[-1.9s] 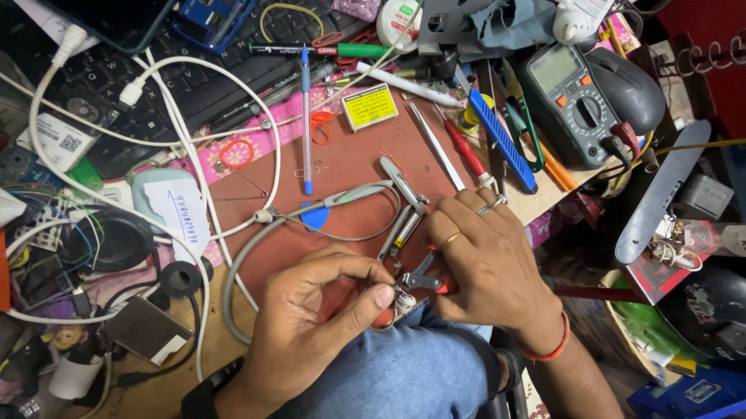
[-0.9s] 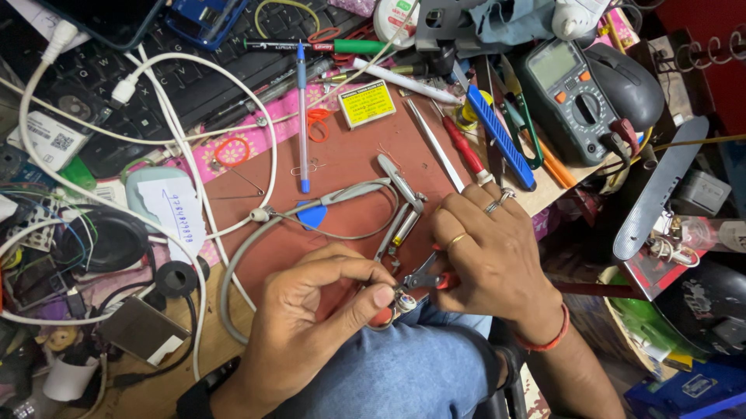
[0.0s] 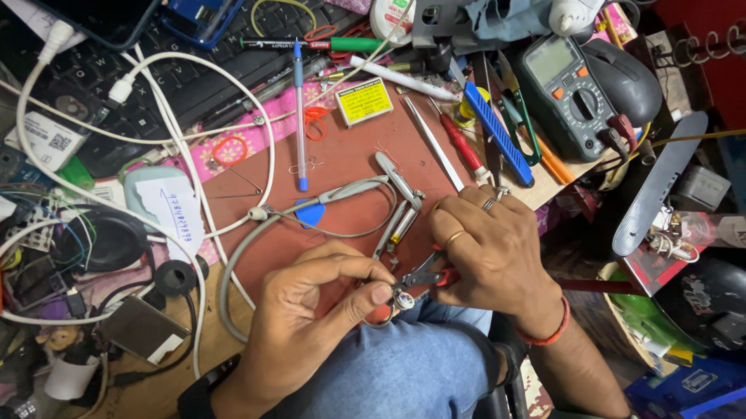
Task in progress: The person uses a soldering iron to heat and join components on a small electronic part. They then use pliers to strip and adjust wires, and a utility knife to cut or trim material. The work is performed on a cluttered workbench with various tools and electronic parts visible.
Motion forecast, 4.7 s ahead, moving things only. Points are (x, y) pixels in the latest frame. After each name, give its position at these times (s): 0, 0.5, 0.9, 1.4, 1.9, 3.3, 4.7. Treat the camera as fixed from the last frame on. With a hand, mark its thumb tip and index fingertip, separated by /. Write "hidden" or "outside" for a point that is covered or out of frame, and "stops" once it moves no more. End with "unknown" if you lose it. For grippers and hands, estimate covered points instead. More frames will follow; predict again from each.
red-handled cutting pliers: (424, 272) (431, 260) (461, 213) (443, 137) (524, 111) (515, 96) (515, 96)
grey wired earbud with loose metal casing: (401, 300) (407, 287) (400, 280) (391, 274) (388, 289) (382, 265) (370, 267)
left hand: (380, 292)/(391, 276) (382, 292)/(391, 279) (381, 292)/(389, 274) (370, 292)/(377, 275) (370, 288)/(379, 273) (362, 280)/(369, 268) (358, 290)/(363, 273)
right hand: (442, 274)/(443, 232) (447, 264)/(449, 219) (454, 234)/(475, 180) (440, 163)/(462, 119) (547, 119)/(549, 67) (697, 94)/outside (474, 242)/(469, 225)

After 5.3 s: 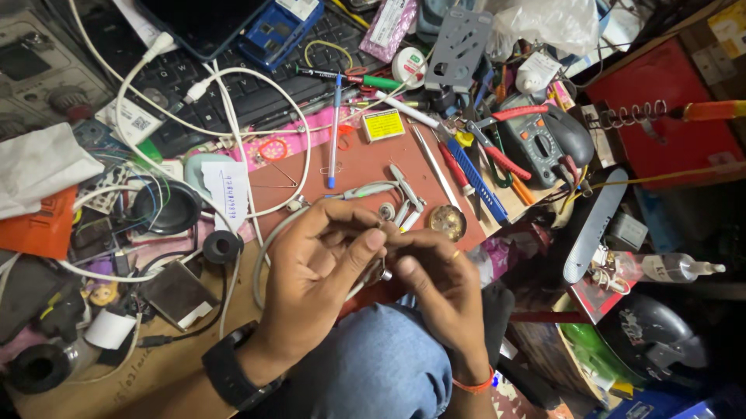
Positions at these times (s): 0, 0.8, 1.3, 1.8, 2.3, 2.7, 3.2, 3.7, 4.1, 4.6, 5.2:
grey wired earbud with loose metal casing: (385, 239) (439, 254) (428, 257) (406, 258) (373, 234) (365, 230) (399, 240) (443, 287) (466, 272) (464, 263) (428, 259)
grey wired earbud with white tip: (295, 205) (295, 205) (295, 205) (295, 205) hidden hidden hidden hidden (297, 202) (305, 199) (404, 258)
left hand: (373, 241)/(373, 225) (397, 257)/(399, 241) (435, 304)/(416, 250) (400, 268)/(395, 246) (364, 249)/(356, 225) (358, 243)/(346, 218) (384, 257)/(381, 235) (428, 297)/(427, 273) (295, 206)/(306, 182) (314, 202)/(319, 180) (399, 264)/(412, 246)
right hand: (401, 264)/(397, 245) (461, 264)/(482, 241) (414, 272)/(440, 244) (403, 269)/(429, 238) (398, 274)/(412, 257) (392, 278)/(403, 262) (390, 297)/(417, 245) (433, 292)/(443, 272) (464, 273)/(472, 259) (462, 267)/(468, 250) (420, 270)/(429, 245)

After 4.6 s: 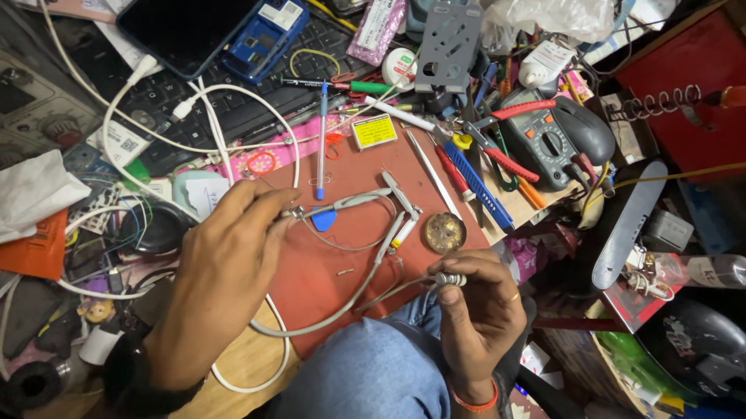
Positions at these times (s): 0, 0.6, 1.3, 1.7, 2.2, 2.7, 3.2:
grey wired earbud with loose metal casing: (450, 279) (404, 278) (391, 273) (393, 275) (397, 274) (403, 279) (402, 280)
grey wired earbud with white tip: (291, 213) (382, 279) (361, 275) (365, 279) (368, 278) (371, 283) (372, 287)
left hand: (288, 218)/(292, 196) (363, 287)/(371, 270) (365, 288)/(370, 258) (364, 292)/(372, 269) (368, 293)/(378, 264) (372, 294)/(382, 267) (373, 296)/(376, 270)
right hand: (447, 285)/(455, 265) (396, 290)/(405, 263) (379, 305)/(412, 249) (382, 296)/(418, 244) (385, 296)/(417, 250) (414, 287)/(421, 269) (412, 287)/(417, 272)

